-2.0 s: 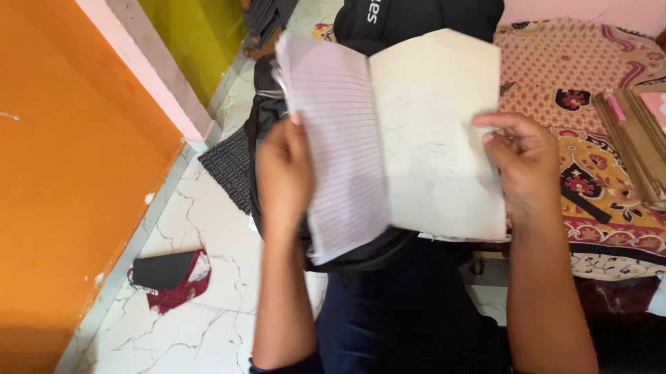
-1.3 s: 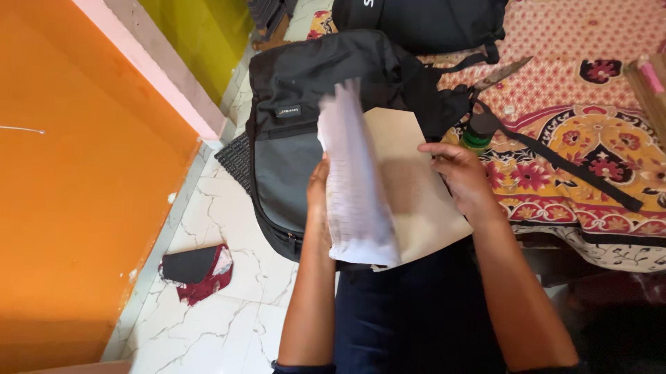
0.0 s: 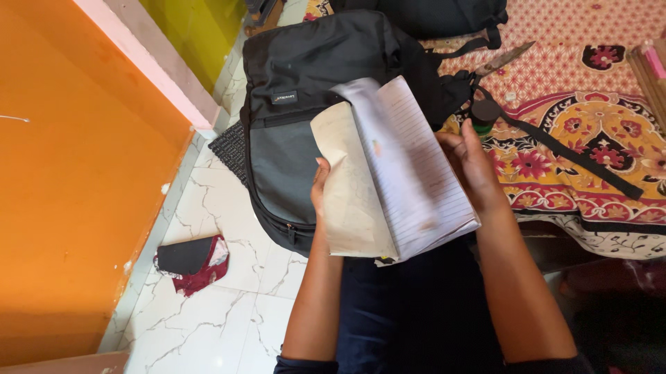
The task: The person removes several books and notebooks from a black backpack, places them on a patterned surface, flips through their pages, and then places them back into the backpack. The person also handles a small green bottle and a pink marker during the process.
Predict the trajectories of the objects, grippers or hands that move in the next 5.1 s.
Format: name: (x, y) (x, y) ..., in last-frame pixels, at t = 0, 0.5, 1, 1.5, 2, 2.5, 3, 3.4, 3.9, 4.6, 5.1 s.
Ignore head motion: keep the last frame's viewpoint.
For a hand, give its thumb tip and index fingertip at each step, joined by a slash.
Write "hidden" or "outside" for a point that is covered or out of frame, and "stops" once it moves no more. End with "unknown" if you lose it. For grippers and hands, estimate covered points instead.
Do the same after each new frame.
blue Sukanya notebook with Ferris wheel cover: (385, 177) (384, 177) (376, 143) (392, 142) (332, 138) (320, 161) (327, 170) (324, 178) (321, 170) stops
left hand: (318, 161)/(342, 153) (311, 150)/(334, 143) (324, 156)/(295, 138) (316, 149)/(313, 136) (245, 113)/(247, 101) (235, 140)/(241, 137) (233, 177)/(218, 157) (252, 181)/(220, 154) (243, 187)/(231, 157) (241, 191)/(222, 147) (240, 190)/(225, 156)
right hand: (468, 120)/(423, 136) (439, 134)/(430, 138) (409, 118)/(402, 112) (453, 99)/(447, 93) (413, 121)/(416, 113) (414, 126)/(403, 126) (404, 133)/(407, 106) (383, 185)/(389, 145) (346, 210)/(345, 175) stops

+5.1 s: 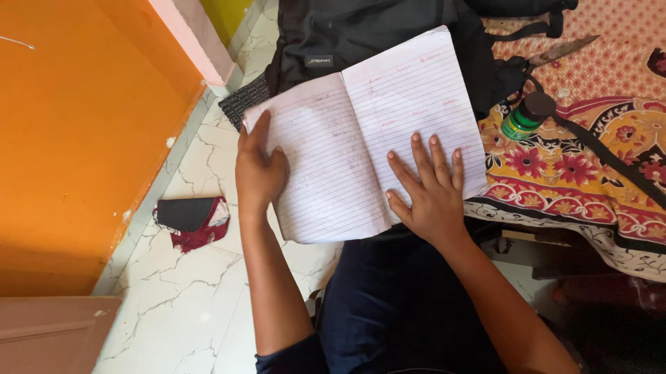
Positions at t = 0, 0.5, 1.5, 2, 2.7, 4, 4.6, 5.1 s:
left hand: (276, 154)/(264, 114) (397, 187)/(383, 155) (416, 197)/(403, 157) (413, 201)/(433, 168) (430, 210)/(434, 208) (421, 201)/(436, 190) (419, 200)/(435, 186) (420, 201)/(435, 184)
right hand: (387, 189)/(392, 155) (391, 186)/(398, 152) (459, 202)/(468, 182) (461, 201)/(465, 183) (466, 206)/(478, 189) (459, 198)/(460, 197) (459, 205)/(457, 195) (458, 204)/(458, 196)

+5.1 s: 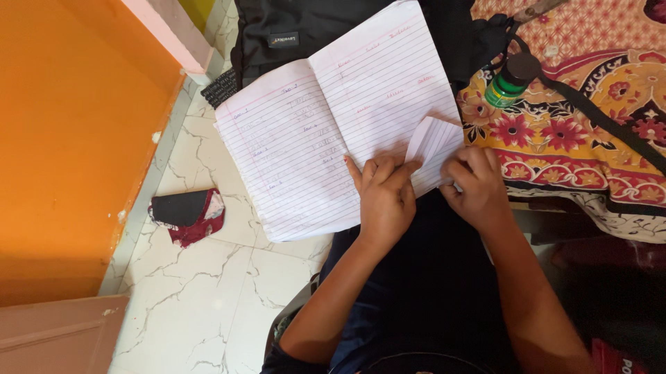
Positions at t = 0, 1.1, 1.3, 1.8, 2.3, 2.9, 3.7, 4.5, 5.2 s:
blue Sukanya notebook with Ferris wheel cover: (338, 130) (342, 135) (342, 133) (342, 137) (344, 136) (336, 118) (326, 112) (328, 117) (328, 120)
left hand: (406, 180)/(420, 161) (439, 204)/(455, 179) (439, 204)/(453, 179) (443, 199)/(459, 176) (448, 197)/(462, 166) (428, 187)/(445, 164) (403, 179)/(424, 140) (425, 165)/(417, 137) (447, 177)/(432, 144)
right hand: (448, 178)/(447, 171) (463, 178)/(466, 173) (460, 175)/(464, 176) (464, 169)/(465, 164) (469, 168)/(473, 167) (457, 164)/(460, 168) (445, 157)/(457, 135) (438, 154)/(451, 147) (469, 153)/(471, 129)

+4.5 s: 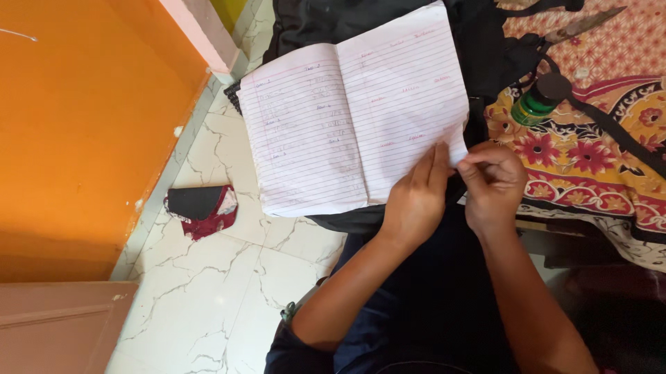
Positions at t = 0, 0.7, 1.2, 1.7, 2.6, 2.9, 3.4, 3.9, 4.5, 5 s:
blue Sukanya notebook with Ferris wheel cover: (354, 118) (354, 121) (353, 120) (358, 117) (358, 119) (399, 98) (410, 107) (415, 107) (415, 102) (426, 104)
left hand: (445, 172)/(440, 143) (467, 185)/(454, 152) (451, 174)/(447, 166) (345, 154)/(354, 156) (296, 175)/(271, 156) (416, 180)/(415, 153) (448, 186)/(456, 166) (449, 187)/(466, 161) (450, 193)/(491, 173) (447, 215)/(478, 205)
right hand: (459, 162)/(473, 156) (491, 163)/(494, 140) (480, 159)/(475, 144) (473, 169)/(469, 146) (463, 174)/(467, 143) (465, 179)/(465, 153) (486, 182)/(488, 172) (483, 180)/(496, 172) (494, 180)/(486, 165) (477, 176)/(473, 159)

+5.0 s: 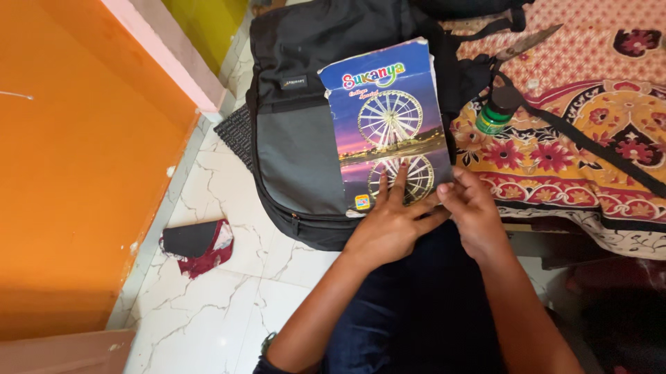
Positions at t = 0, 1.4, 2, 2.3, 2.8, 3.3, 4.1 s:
blue Sukanya notebook with Ferris wheel cover: (387, 127) (472, 134) (629, 165) (659, 164) (653, 119) (637, 73) (663, 75)
left hand: (420, 226)/(445, 213) (433, 39)/(419, 53) (605, 52)/(585, 67) outside (630, 135)/(628, 81) (610, 97)/(623, 47) (634, 91)/(648, 40)
right hand: (443, 187)/(439, 171) (594, 166)/(588, 154) outside outside outside outside outside

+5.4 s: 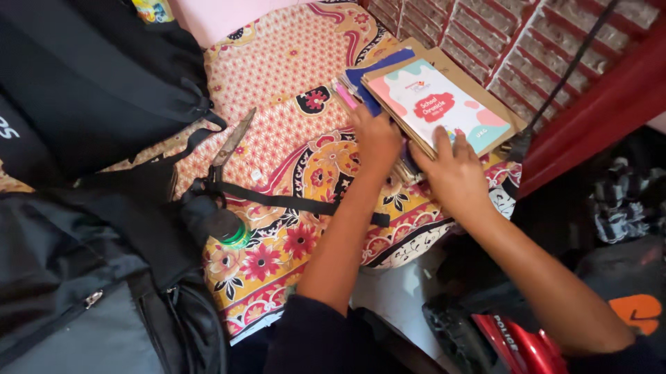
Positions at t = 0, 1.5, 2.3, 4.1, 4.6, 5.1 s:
blue Sukanya notebook with Ferris wheel cover: (380, 96) (365, 90) (371, 99) stops
black backpack with grey front pocket: (99, 291) (99, 291) (116, 303) (548, 194) outside hidden
School Chronicle book with brown-covered books: (437, 106) (423, 105) hidden hidden (466, 131) (466, 131)
left hand: (393, 123)/(387, 105) (400, 134)/(379, 112) outside/(228, 363) (479, 286)/(428, 217) (636, 292)/(620, 246) (542, 268)/(528, 234)
right hand: (430, 180)/(411, 142) (424, 153)/(434, 135) (284, 287)/(285, 273) outside outside unknown

